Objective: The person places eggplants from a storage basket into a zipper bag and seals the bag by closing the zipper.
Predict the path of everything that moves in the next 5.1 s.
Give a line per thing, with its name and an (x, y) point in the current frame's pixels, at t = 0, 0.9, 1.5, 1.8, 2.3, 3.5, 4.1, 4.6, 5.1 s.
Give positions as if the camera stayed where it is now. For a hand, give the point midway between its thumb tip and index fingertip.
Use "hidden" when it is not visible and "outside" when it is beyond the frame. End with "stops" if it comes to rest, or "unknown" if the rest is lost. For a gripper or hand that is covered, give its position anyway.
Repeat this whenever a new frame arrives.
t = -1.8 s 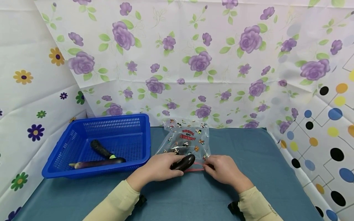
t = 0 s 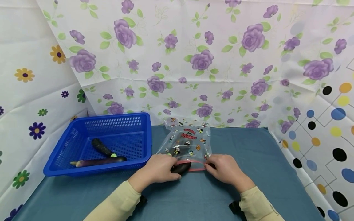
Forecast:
glossy dark purple eggplant: (174, 170) (172, 170) (173, 168) (173, 169) (175, 169) (176, 167) (178, 165) stops

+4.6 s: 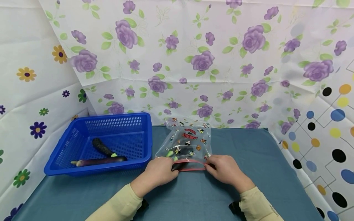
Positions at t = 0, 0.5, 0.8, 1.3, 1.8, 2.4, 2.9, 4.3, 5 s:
glossy dark purple eggplant: (179, 165) (179, 163) (180, 163) (181, 161) (183, 158) stops
left hand: (172, 171) (170, 173) (170, 172) (173, 170) (174, 170) (174, 168) (174, 168) (175, 168) (176, 158)

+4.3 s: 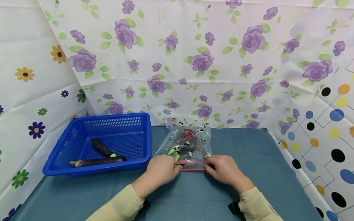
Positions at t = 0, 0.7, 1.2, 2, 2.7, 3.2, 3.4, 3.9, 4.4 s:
left hand: (175, 168) (175, 158) (173, 150) (155, 137) (139, 133) (134, 133) (134, 134) (127, 134) (117, 136)

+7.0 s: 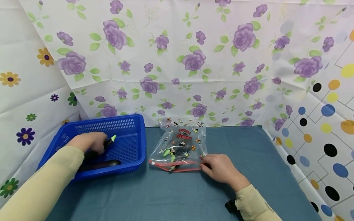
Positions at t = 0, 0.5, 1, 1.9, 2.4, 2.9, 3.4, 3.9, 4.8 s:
dark eggplant with bright green stem: (100, 149) (106, 147) (112, 140) (125, 133) (133, 131) (141, 132) (149, 134) (154, 138) (163, 146)
left hand: (103, 147) (113, 142) (120, 137) (131, 127) (137, 125) (144, 126) (151, 129) (157, 133) (165, 140)

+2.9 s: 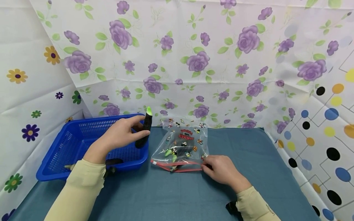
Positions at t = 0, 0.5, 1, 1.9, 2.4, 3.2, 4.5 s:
dark eggplant with bright green stem: (145, 131) (153, 133) (159, 137) (167, 145) (171, 150) (173, 156) (176, 170)
left hand: (147, 125) (154, 129) (159, 133) (168, 139) (171, 144) (175, 152) (179, 169)

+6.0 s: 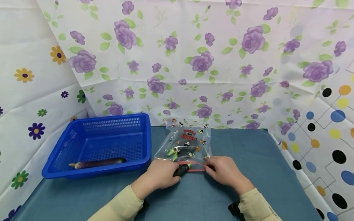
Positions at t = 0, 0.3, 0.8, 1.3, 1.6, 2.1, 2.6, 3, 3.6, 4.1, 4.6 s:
dark eggplant with bright green stem: (175, 174) (175, 174) (176, 174) (176, 173) (177, 173) (177, 171) (177, 171) (178, 170) (181, 170) stops

